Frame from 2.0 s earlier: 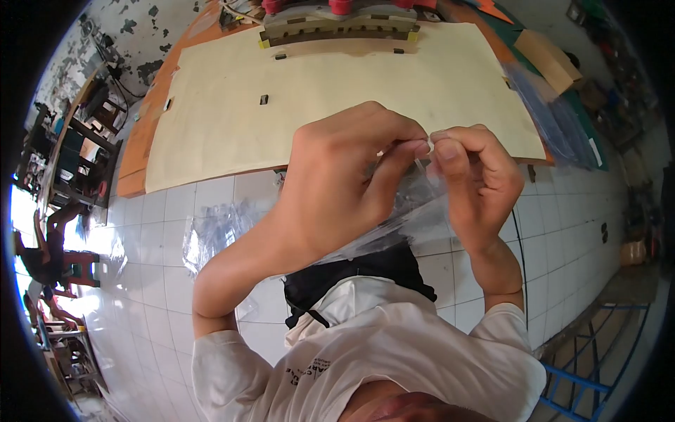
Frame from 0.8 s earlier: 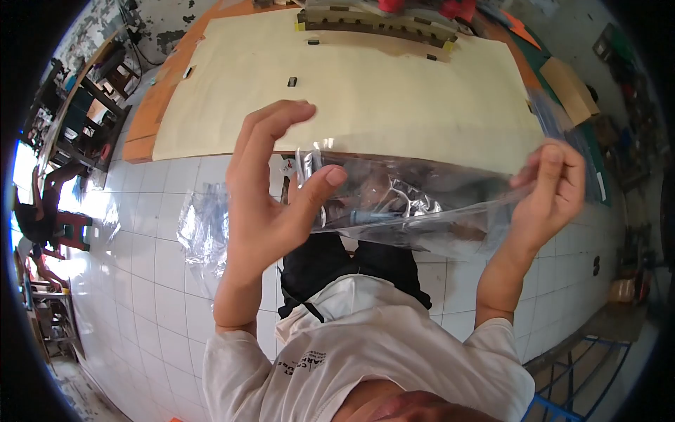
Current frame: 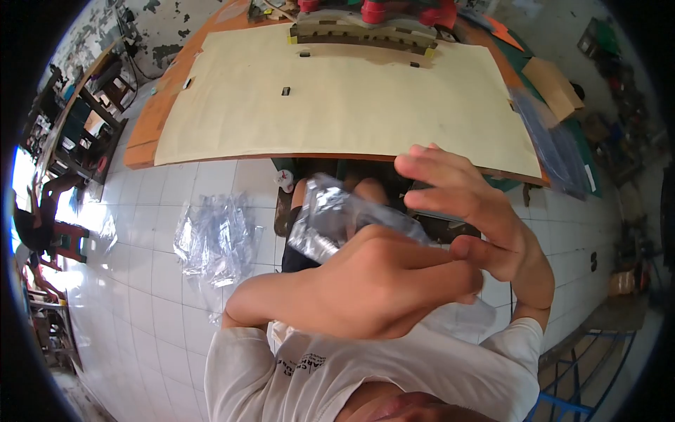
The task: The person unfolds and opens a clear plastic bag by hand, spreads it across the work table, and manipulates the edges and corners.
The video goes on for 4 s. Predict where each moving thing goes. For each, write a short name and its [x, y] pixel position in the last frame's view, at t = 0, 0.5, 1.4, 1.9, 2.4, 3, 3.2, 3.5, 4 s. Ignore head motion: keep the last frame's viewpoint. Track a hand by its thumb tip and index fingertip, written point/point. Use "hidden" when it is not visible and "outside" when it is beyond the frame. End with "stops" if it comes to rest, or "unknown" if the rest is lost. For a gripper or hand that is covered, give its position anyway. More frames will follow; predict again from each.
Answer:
clear plastic bag: [353, 216] [503, 298] [424, 165] [375, 148] [375, 141] [379, 144] [382, 144] [384, 140] [387, 147]
left hand: [448, 295]/[459, 293] [515, 299]/[533, 276] [395, 95]/[402, 94] [351, 78]/[355, 90] [354, 69]/[361, 86] [355, 66]/[366, 88] [356, 65]/[367, 87] [360, 63]/[371, 86] [373, 65]/[382, 85]
right hand: [458, 244]/[420, 197] [535, 245]/[535, 246] [472, 117]/[473, 118] [418, 99]/[420, 105] [421, 97]/[424, 103] [428, 99]/[431, 105] [429, 98]/[430, 103] [419, 86]/[409, 80] [412, 91]/[407, 95]

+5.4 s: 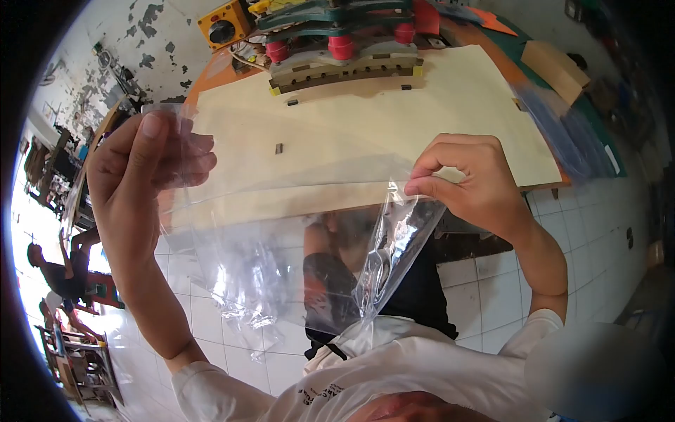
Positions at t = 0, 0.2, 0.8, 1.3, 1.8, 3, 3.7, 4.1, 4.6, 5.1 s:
clear plastic bag: [295, 227] [295, 216] [320, 207] [325, 222] [341, 215] [344, 206] [348, 210] [353, 215] [363, 199] [362, 217]
left hand: [150, 116]/[181, 119] [156, 107]/[185, 114] [191, 141]/[221, 147] [220, 151]/[249, 160] [200, 156]/[224, 156] [166, 170]/[191, 167] [198, 160]/[221, 162] [205, 156]/[228, 156] [212, 151]/[236, 154] [208, 160]/[228, 153]
right hand: [416, 189]/[421, 176] [411, 172]/[413, 166] [447, 146]/[441, 150] [456, 154]/[451, 160] [451, 157]/[440, 150] [436, 146]/[427, 136] [444, 144]/[436, 140] [450, 142]/[444, 139] [478, 137]/[465, 137] [476, 129]/[463, 135]

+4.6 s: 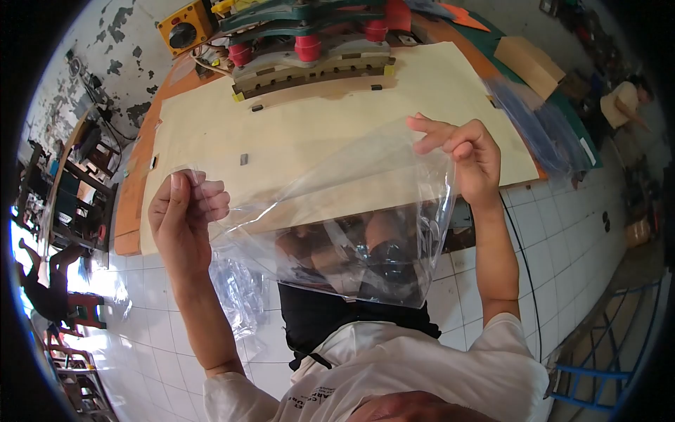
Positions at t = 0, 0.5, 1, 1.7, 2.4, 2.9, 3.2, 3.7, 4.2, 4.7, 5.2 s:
clear plastic bag: [337, 222] [337, 241] [337, 237] [333, 236] [342, 230] [343, 234] [337, 231] [331, 230] [327, 233] [312, 222] [309, 226]
left hand: [171, 174]/[196, 175] [167, 187]/[187, 175] [189, 173]/[208, 171] [195, 167]/[219, 170] [219, 168]/[247, 173] [218, 163]/[244, 166] [217, 160]/[239, 167] [201, 165]/[217, 171] [188, 170]/[209, 176] [195, 164]/[209, 173] [192, 164]/[213, 173]
right hand: [461, 147]/[446, 145] [458, 137]/[442, 143] [452, 130]/[442, 137] [447, 131]/[438, 134] [464, 119]/[456, 129] [461, 119]/[454, 130] [454, 120]/[446, 131] [454, 130]/[445, 139] [457, 136]/[447, 147] [405, 151]/[394, 139] [353, 155]/[353, 159]

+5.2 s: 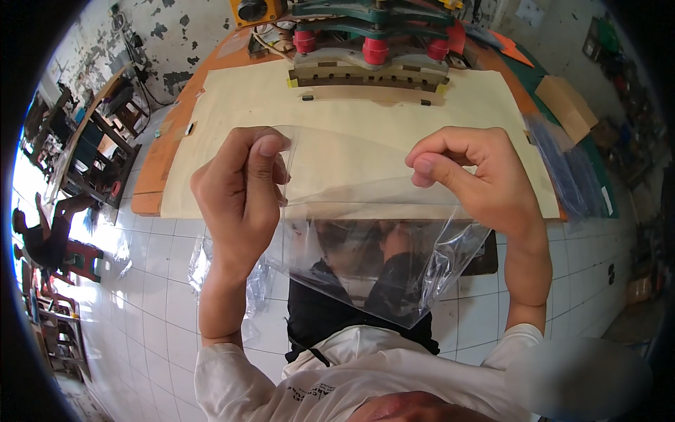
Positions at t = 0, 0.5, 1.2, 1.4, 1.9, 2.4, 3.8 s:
clear plastic bag: [371, 219] [374, 224] [376, 229] [376, 229] [376, 230] [377, 250] [378, 255]
left hand: [267, 132]/[281, 148] [281, 135]/[297, 156] [304, 157]/[315, 161] [302, 156]/[311, 163] [307, 155]/[313, 162] [345, 179]/[347, 183] [351, 172]/[368, 175]

